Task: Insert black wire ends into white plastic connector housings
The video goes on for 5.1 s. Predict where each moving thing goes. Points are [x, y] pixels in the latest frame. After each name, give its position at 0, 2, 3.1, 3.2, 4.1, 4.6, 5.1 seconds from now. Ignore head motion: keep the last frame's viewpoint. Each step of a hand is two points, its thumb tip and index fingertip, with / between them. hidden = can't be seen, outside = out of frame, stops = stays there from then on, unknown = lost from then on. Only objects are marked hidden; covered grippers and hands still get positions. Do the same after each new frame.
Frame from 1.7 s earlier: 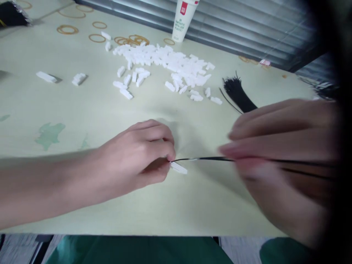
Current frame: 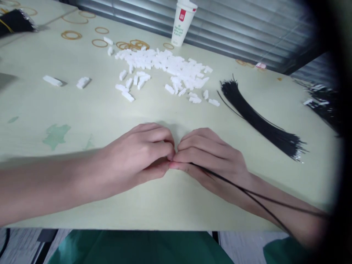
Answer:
pair of black wires: [242, 189] [184, 105] [189, 106] [190, 107] [192, 107] [194, 107] [201, 107]
single black wire: hidden [265, 153] [239, 134] [238, 138] [250, 163] [256, 163] [269, 149]
left hand: [173, 161]/[173, 167] [164, 157]/[164, 162] [165, 158]/[169, 161] [166, 158]/[168, 162] [167, 158]/[171, 161] stops

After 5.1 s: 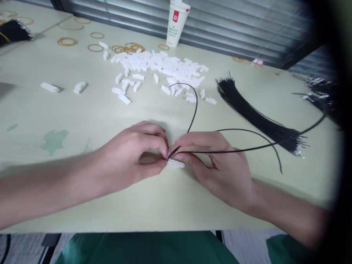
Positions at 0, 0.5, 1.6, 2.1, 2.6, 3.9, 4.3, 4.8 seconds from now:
pair of black wires: [196, 106] [196, 106] [195, 107] [189, 103] [180, 101] [182, 103] stops
single black wire: [264, 146] [269, 146] [225, 77] [198, 98] [190, 100] stops
pair of black wires: hidden hidden hidden hidden hidden [320, 82] [280, 139] [272, 164]
left hand: [165, 158]/[171, 162] [165, 158]/[170, 161] [166, 159]/[172, 160] [161, 160]/[165, 164] [158, 160]/[158, 165] [160, 160]/[158, 163] [162, 161]/[163, 164] [162, 161]/[168, 161]
right hand: [183, 154]/[171, 158] [183, 157]/[167, 153] [188, 158]/[177, 157] [211, 123]/[200, 108] [234, 108]/[236, 109] [345, 65]/[320, 76] [202, 149]/[203, 145] [183, 163]/[177, 158]

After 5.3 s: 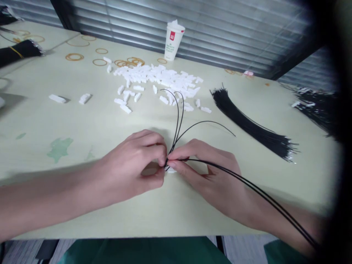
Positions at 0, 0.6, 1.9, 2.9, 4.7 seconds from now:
pair of black wires: [178, 114] [171, 112] [173, 115] [177, 116] [174, 112]
single black wire: [183, 112] [175, 112] [185, 115] [188, 116] [186, 113]
pair of black wires: [242, 180] [224, 195] [241, 186] [212, 205] [174, 207]
left hand: [163, 167]/[168, 166] [162, 167]/[164, 170] [160, 168]/[163, 171] [164, 168]/[162, 170] [158, 162]/[158, 168]
right hand: [176, 165]/[172, 162] [174, 168]/[168, 169] [190, 170]/[179, 163] [176, 173]/[172, 176] unknown

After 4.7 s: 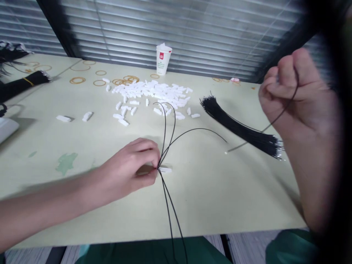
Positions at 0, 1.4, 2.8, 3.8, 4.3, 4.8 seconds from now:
pair of black wires: [165, 123] [176, 129] [175, 131] [158, 134] [178, 133] [179, 133]
single black wire: [175, 123] [184, 131] [175, 132] [154, 134] [178, 135] [179, 135]
pair of black wires: [170, 209] [173, 216] [164, 218] [143, 218] [147, 220] [155, 219]
single black wire: hidden [231, 161] [239, 184] [237, 170] [239, 189] [232, 183]
left hand: [155, 169]/[154, 174] [163, 176]/[169, 180] [166, 178]/[170, 184] [167, 181]/[176, 183] [165, 183]/[172, 188] [165, 182]/[170, 188]

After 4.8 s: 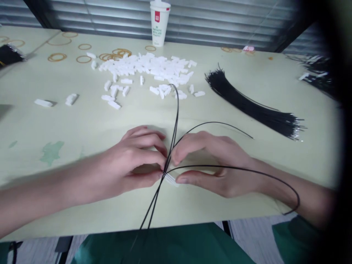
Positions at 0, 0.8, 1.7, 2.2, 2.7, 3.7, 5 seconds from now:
pair of black wires: [178, 114] [188, 118] [150, 99] [150, 98] [151, 97] [159, 100] [155, 103]
single black wire: [178, 116] [188, 118] [154, 99] [154, 98] [153, 97] [161, 100] [157, 103]
pair of black wires: [151, 209] [213, 89] [172, 98] [207, 128] [207, 121] [192, 116] [214, 128]
single black wire: [242, 169] [197, 113] hidden outside outside [165, 94] [161, 101]
single black wire: hidden hidden hidden [341, 55] [323, 60] [264, 78] [265, 155]
left hand: [162, 170]/[168, 176] [155, 176]/[161, 182] [150, 157]/[152, 160] [149, 158]/[148, 161] [150, 157]/[148, 159] [152, 160]/[152, 162] [151, 162]/[152, 165]
right hand: [180, 179]/[181, 167] [195, 93]/[191, 114] [237, 93]/[241, 96] [332, 22]/outside unknown

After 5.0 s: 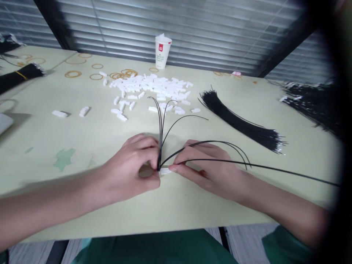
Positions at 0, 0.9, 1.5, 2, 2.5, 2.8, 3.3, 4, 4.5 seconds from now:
pair of black wires: [159, 119] [157, 122] [147, 118] [147, 118] [149, 120] [149, 120] [149, 121] [164, 116] [160, 116]
single black wire: [161, 119] [158, 122] [149, 120] [148, 120] [150, 122] [150, 122] [150, 122] [165, 116] [161, 117]
pair of black wires: [209, 142] [210, 145] [190, 124] [211, 158] [212, 157] [200, 157] [231, 211] [223, 213] [200, 188]
single black wire: [164, 117] [165, 122] [157, 119] [157, 119] [158, 118] [157, 120] [157, 122] [165, 114] [161, 118]
single black wire: [247, 164] [215, 205] [216, 194] [215, 203] [216, 199] [215, 199] [237, 220] [227, 225] [206, 199]
single black wire: hidden hidden hidden hidden [296, 129] [282, 93] [207, 124] [211, 125] [222, 123]
left hand: [155, 170]/[155, 173] [169, 171]/[164, 174] [164, 167]/[158, 172] [164, 169]/[158, 172] [165, 168]/[158, 172] [165, 168]/[160, 172] [164, 168]/[162, 174] [163, 166]/[168, 163] [164, 166]/[166, 162]
right hand: [173, 168]/[175, 170] [174, 172]/[180, 176] [208, 126]/[201, 124] [233, 111]/[235, 114] unknown

